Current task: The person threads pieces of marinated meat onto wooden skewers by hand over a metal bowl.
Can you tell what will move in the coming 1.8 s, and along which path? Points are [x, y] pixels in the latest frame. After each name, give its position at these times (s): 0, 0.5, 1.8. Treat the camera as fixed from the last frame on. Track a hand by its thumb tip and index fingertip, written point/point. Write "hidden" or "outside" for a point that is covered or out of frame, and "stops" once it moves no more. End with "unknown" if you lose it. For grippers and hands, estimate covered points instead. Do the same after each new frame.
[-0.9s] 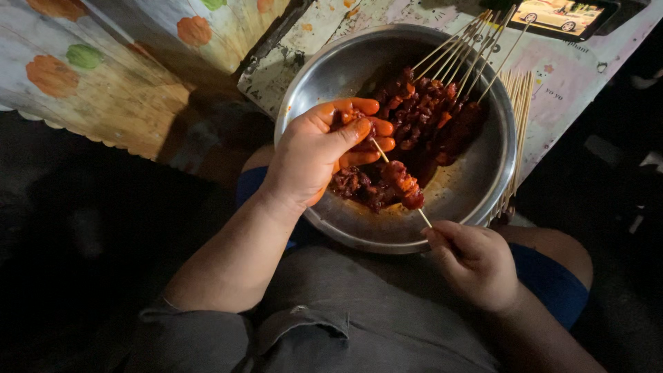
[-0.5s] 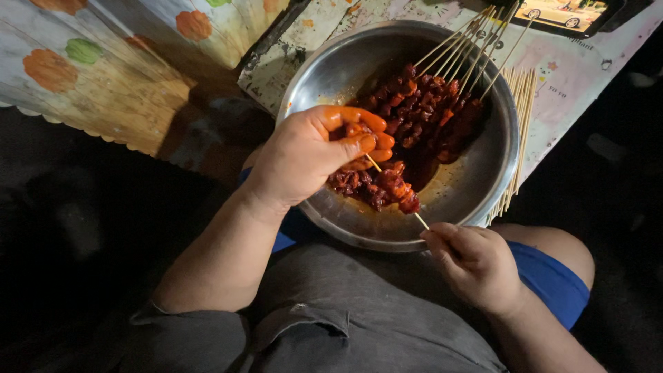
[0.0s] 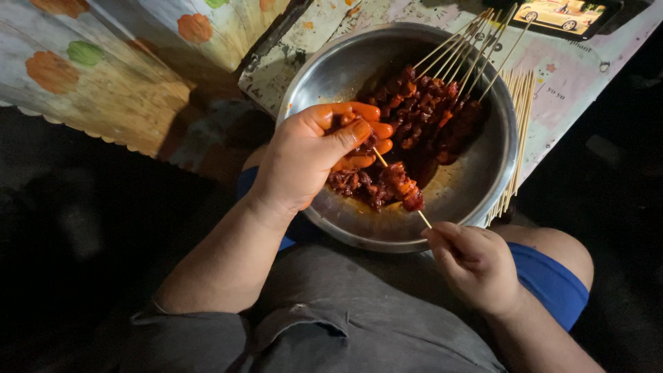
piece of marinated meat: [360, 140] [367, 142] [391, 163]
left hand: [360, 127]/[375, 112] [376, 140]/[395, 126] [381, 144]/[402, 140]

